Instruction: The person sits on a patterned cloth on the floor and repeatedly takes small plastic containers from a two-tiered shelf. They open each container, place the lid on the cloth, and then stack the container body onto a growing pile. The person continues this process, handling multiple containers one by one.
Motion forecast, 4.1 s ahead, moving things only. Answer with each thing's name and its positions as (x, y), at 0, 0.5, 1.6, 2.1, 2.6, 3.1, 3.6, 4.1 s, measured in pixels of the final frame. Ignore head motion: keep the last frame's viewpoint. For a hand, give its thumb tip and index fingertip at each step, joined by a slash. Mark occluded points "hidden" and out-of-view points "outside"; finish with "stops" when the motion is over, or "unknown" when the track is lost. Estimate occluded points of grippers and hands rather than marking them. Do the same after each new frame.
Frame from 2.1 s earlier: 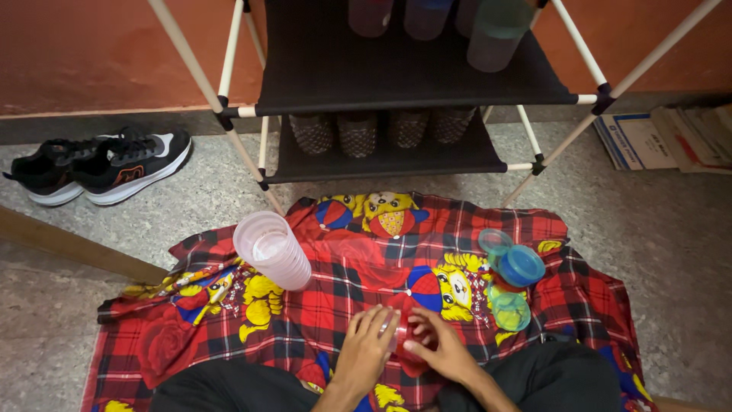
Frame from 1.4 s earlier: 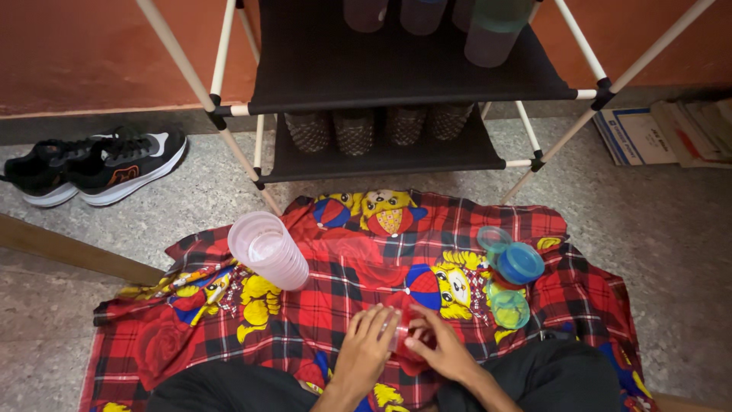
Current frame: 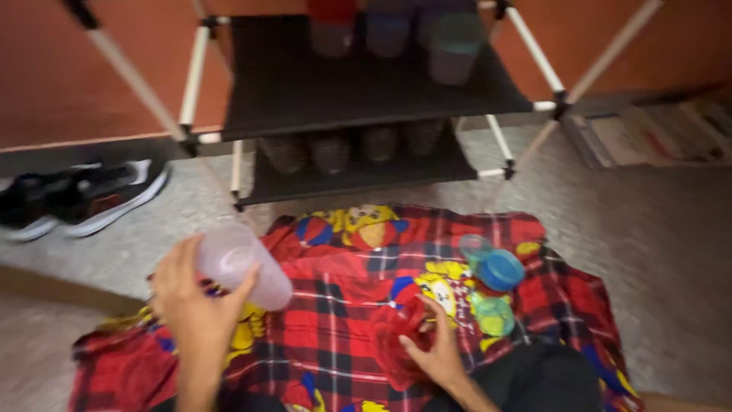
red plastic lid: (413, 320) (411, 327) (508, 265) (505, 249) stops
clear plastic container: (332, 34) (332, 34) (332, 34) (332, 34) (332, 34) (343, 40) (356, 47) (358, 358)
red plastic lid: (332, 7) (332, 7) (332, 7) (332, 7) (332, 7) (332, 7) (356, 21) (377, 353)
light blue plastic lid: (501, 269) (501, 269) (501, 269) (512, 277) (512, 273) (525, 281) stops
left hand: (254, 268)/(197, 234) (238, 271)/(199, 239) (239, 271)/(195, 242) (240, 272)/(193, 244) (326, 271)/(299, 252) (364, 49)/outside (375, 53)/outside (384, 381)/(364, 324)
right hand: (403, 340)/(423, 299) (403, 345)/(423, 304) (507, 277)/(524, 271) (511, 277)/(524, 273) (495, 284)/(500, 279) (473, 289)/(476, 284) (465, 283)/(469, 282) (426, 335)/(427, 317)

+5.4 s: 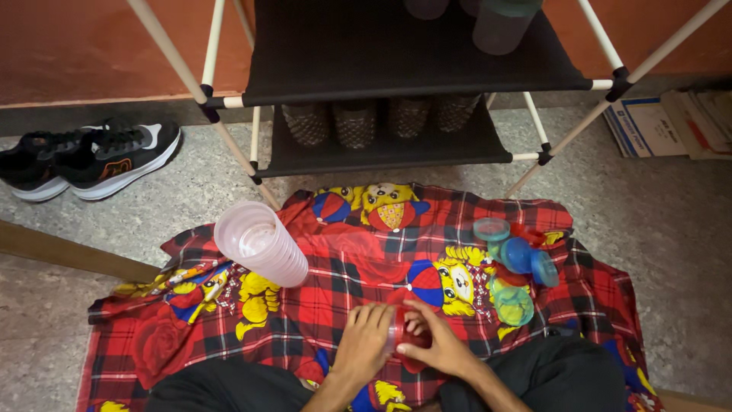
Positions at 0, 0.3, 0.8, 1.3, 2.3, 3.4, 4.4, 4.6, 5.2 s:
clear plastic container: (384, 330) (383, 329) (382, 328) (384, 314) (248, 216) hidden hidden hidden (244, 228)
red plastic lid: (403, 330) (401, 329) (400, 328) (422, 303) (413, 310) (551, 262) (516, 251) stops
left hand: (386, 351)/(391, 306) (385, 354)/(388, 306) (385, 355)/(388, 305) (404, 331)/(374, 282) (301, 244)/(234, 173) (304, 201)/(268, 172) (307, 199)/(268, 173) (308, 199)/(269, 174) (406, 110)/(390, 79)
right hand: (401, 351)/(405, 301) (399, 354)/(408, 295) (400, 346)/(406, 296) (415, 325)/(427, 283) (410, 330)/(423, 288) (537, 272)/(575, 251) (517, 266)/(532, 265) (519, 266)/(534, 263) (508, 262)/(510, 259)

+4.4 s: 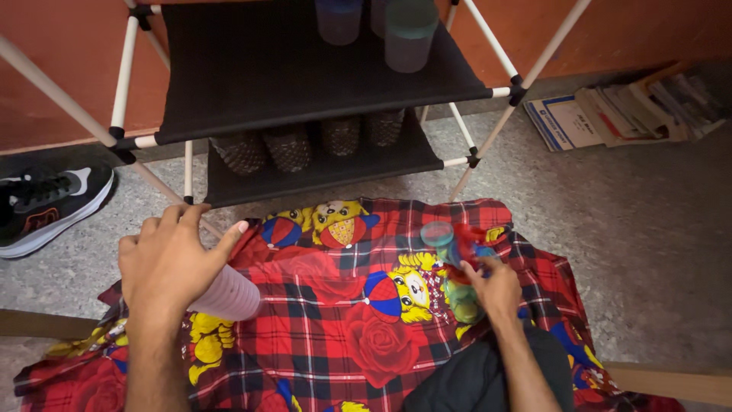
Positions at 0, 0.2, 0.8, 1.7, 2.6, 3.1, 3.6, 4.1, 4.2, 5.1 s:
clear plastic container: (379, 18) (379, 18) (379, 18) hidden (338, 296) (349, 354) (355, 355) (356, 354) (351, 357) (352, 347)
dark blue plastic lid: outside outside outside hidden (368, 289) (362, 352) (364, 351) (368, 352) (364, 353) (364, 344)
left hand: (240, 229)/(200, 209) (242, 229)/(201, 209) (318, 134)/(298, 107) outside (365, 330)/(354, 261) (361, 394)/(349, 327) (341, 374)/(350, 328) (344, 369)/(353, 326) (349, 381)/(352, 326) (342, 362)/(348, 323)
right hand: (465, 263)/(479, 260) (466, 263)/(481, 259) (456, 261)/(458, 258) (460, 256)/(460, 253) (433, 294)/(432, 288) (363, 357)/(368, 334) (367, 366)/(365, 333) (369, 380)/(362, 327) (370, 381)/(359, 333) (371, 352)/(367, 316)

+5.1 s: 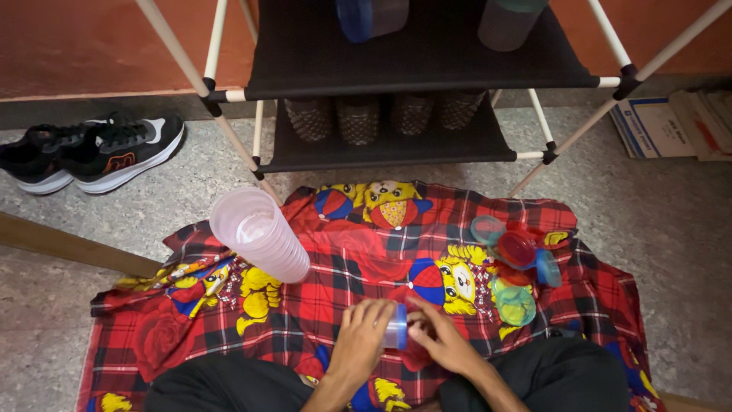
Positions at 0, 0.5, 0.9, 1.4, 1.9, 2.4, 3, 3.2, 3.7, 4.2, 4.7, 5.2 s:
clear plastic container: (387, 326) (385, 325) (386, 324) (382, 312) (222, 210) (241, 214) (231, 216) (227, 217) (227, 213) (228, 213) (232, 218) (239, 215)
dark blue plastic lid: (401, 326) (400, 324) (401, 323) (427, 295) (424, 295) (423, 298) (441, 286) (521, 263) (513, 289) (508, 305) stops
left hand: (379, 339)/(391, 303) (378, 337)/(390, 301) (376, 334)/(390, 301) (400, 334)/(368, 283) (270, 218)/(173, 183) (278, 224)/(206, 187) (243, 229)/(197, 197) (237, 232)/(193, 196) (237, 231)/(216, 201) (241, 232)/(214, 202) (241, 242)/(214, 206) (350, 191)/(330, 169)
right hand: (408, 335)/(407, 299) (405, 353)/(411, 294) (404, 346)/(411, 295) (418, 318)/(437, 274) (417, 319)/(436, 275) (417, 321)/(435, 277) (436, 310)/(462, 269) (511, 283)/(552, 252) (515, 311)/(532, 271) (525, 315)/(528, 287) (509, 298)/(516, 286) (459, 316)/(459, 306)

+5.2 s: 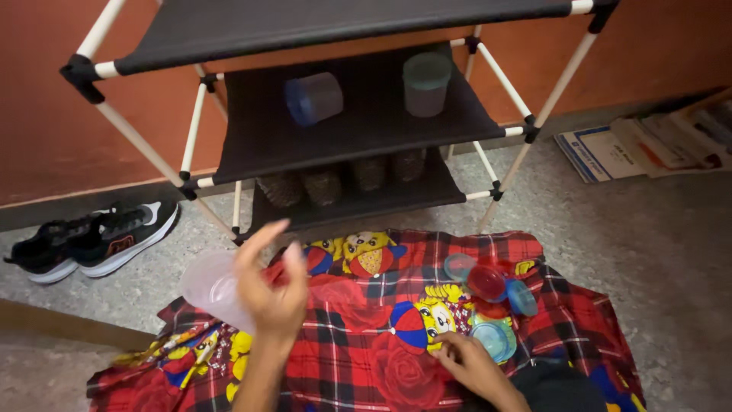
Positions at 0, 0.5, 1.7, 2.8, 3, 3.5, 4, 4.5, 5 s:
clear plastic container: (323, 96) (327, 95) (375, 385) (368, 377) (366, 368) (289, 332) (195, 262) (190, 271) (188, 273)
dark blue plastic lid: (297, 102) (302, 99) (392, 383) (384, 376) (404, 358) (414, 336) (410, 336) (422, 329) (490, 322)
left hand: (293, 250)/(271, 235) (327, 123)/(297, 78) (377, 404)/(382, 357) (378, 405)/(373, 353) (384, 388)/(362, 347) (333, 340)/(256, 317) (228, 262)/(175, 232) (210, 272)/(175, 246) (205, 268)/(172, 248)
right hand: (436, 354)/(436, 344) (443, 348)/(442, 343) (393, 385)/(391, 370) (396, 397)/(378, 357) (408, 375)/(404, 339) (408, 360)/(421, 317) (406, 362)/(418, 318) (416, 351)/(432, 310) (481, 333)/(512, 310)

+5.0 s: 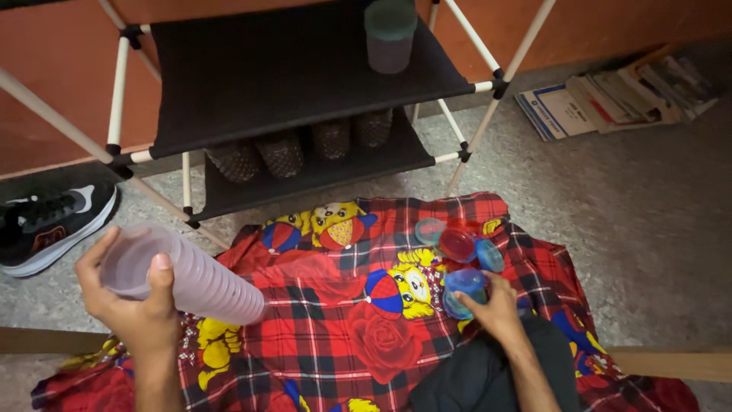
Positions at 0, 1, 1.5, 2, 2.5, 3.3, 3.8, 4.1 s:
dark blue plastic lid: (464, 284) (440, 276) stops
clear plastic container: (389, 50) (389, 50) (401, 45) (383, 264) (349, 347) (351, 355) (348, 351) (344, 335)
green plastic lid: (390, 18) (390, 18) (406, 15) (412, 254) (369, 345) (365, 349) (362, 346) (377, 314)
left hand: (162, 257)/(117, 237) (213, 259)/(116, 262) (416, 52)/outside (390, 294)/(378, 242) (356, 340)/(358, 326) (357, 377)/(353, 331) (353, 372)/(346, 325) (361, 349)/(328, 306)
right hand: (457, 295)/(485, 270) (425, 300)/(439, 275) (424, 293)/(428, 277) (422, 294)/(424, 280) (371, 353)/(377, 346) (378, 370)/(355, 326) (370, 367)/(362, 320) (375, 339)/(382, 293)

